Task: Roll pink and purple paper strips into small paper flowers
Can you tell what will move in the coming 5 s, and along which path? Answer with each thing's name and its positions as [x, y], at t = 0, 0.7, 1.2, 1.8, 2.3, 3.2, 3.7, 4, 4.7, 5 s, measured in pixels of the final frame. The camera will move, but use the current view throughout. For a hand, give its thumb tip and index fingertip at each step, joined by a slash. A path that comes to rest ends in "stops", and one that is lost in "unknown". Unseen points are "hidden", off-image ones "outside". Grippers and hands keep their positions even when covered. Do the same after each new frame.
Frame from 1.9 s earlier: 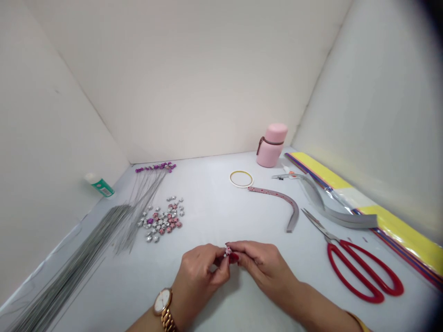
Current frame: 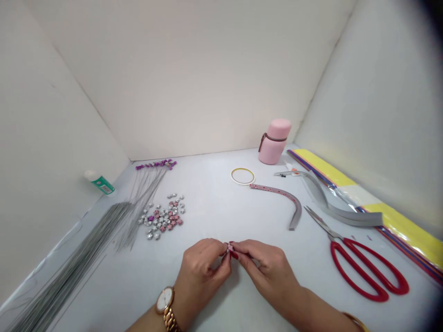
small folded pink paper piece: [230, 248] [231, 247] [230, 244] [229, 251] [229, 239] [189, 224] hidden hidden hidden hidden
stack of pink patterned paper strips: [288, 196] [288, 196] [288, 196] [288, 196] [288, 196] [288, 196] [288, 196] [288, 196] [279, 201] [256, 241]
left hand: [226, 253]/[231, 257] [228, 252]/[234, 250] [227, 253]/[233, 246] [227, 256]/[229, 262] [226, 245]/[231, 242] [194, 223]/[197, 219] [151, 218]/[159, 206] [201, 235]/[207, 235] outside [237, 239]/[237, 245]
right hand: [240, 253]/[227, 251] [241, 250]/[226, 242] [242, 249]/[229, 241] [240, 255]/[228, 258] [238, 247]/[228, 240] [232, 246]/[231, 261] [234, 252]/[232, 267] [272, 210]/[263, 202] [281, 204]/[278, 204] [252, 237]/[250, 236]

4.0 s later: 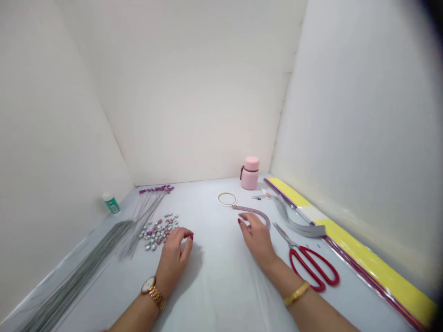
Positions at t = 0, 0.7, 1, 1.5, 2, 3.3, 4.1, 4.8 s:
stack of pink patterned paper strips: [258, 212] [251, 217] [229, 243] [220, 255] [220, 258] [241, 208] stops
left hand: [190, 238]/[195, 239] outside/[298, 328] [215, 239]/[216, 246] [217, 245]/[214, 256] [216, 243]/[215, 257] [207, 241]/[207, 255] [214, 245]/[216, 252] [210, 248]/[214, 238]
right hand: [243, 222]/[238, 217] [253, 219]/[252, 220] [226, 239]/[227, 241] [215, 255]/[214, 260] [216, 253]/[214, 260] [262, 212]/[270, 204] [233, 239]/[228, 224] [239, 234]/[235, 237]

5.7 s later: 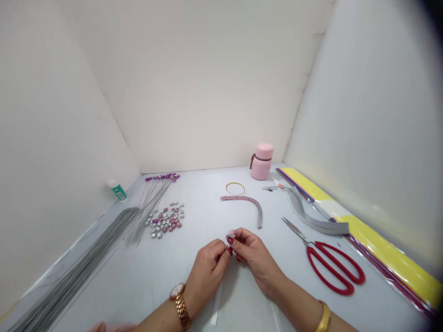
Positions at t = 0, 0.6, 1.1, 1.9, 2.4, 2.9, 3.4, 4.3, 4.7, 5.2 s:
single pink patterned paper strip: [228, 245] [231, 254] [233, 259] [228, 253] [226, 253] [230, 255] [238, 240] [235, 229] stops
left hand: [230, 248]/[237, 262] [225, 242]/[229, 243] [221, 236]/[222, 244] [215, 231]/[217, 241] [221, 236]/[222, 246] [228, 247]/[232, 261] [233, 258]/[235, 273] [231, 253]/[236, 266] [229, 252]/[235, 260] [230, 248]/[232, 254]
right hand: [229, 238]/[231, 240] [227, 240]/[228, 248] [227, 247]/[229, 253] [230, 239]/[230, 248] [223, 248]/[229, 261] [227, 241]/[227, 248] [253, 218]/[248, 222] [231, 236]/[236, 250] stops

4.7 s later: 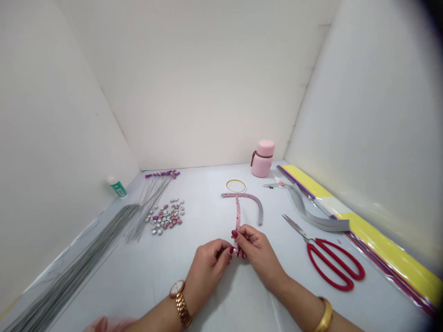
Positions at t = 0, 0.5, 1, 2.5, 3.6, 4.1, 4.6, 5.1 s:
single pink patterned paper strip: [237, 227] [237, 228] [236, 228] [244, 221] [241, 220] [238, 221] [238, 220] [238, 218]

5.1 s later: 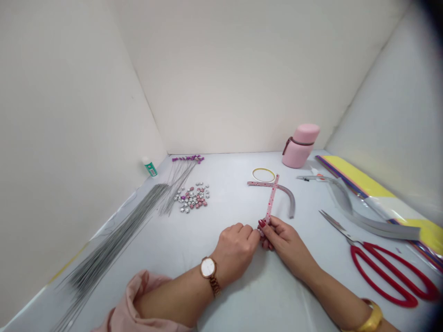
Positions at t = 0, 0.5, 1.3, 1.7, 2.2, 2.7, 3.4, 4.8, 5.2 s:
single pink patterned paper strip: [270, 207] [262, 212] stops

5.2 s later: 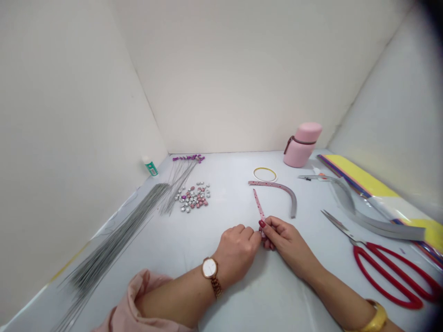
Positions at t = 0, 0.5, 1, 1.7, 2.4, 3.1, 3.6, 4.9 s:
left hand: [254, 240]/[255, 247] [254, 240]/[255, 247] [254, 239]/[255, 246] [254, 240]/[254, 246] [255, 240]/[256, 246] [256, 237]/[263, 238] [256, 238]/[262, 244] [258, 235]/[264, 244]

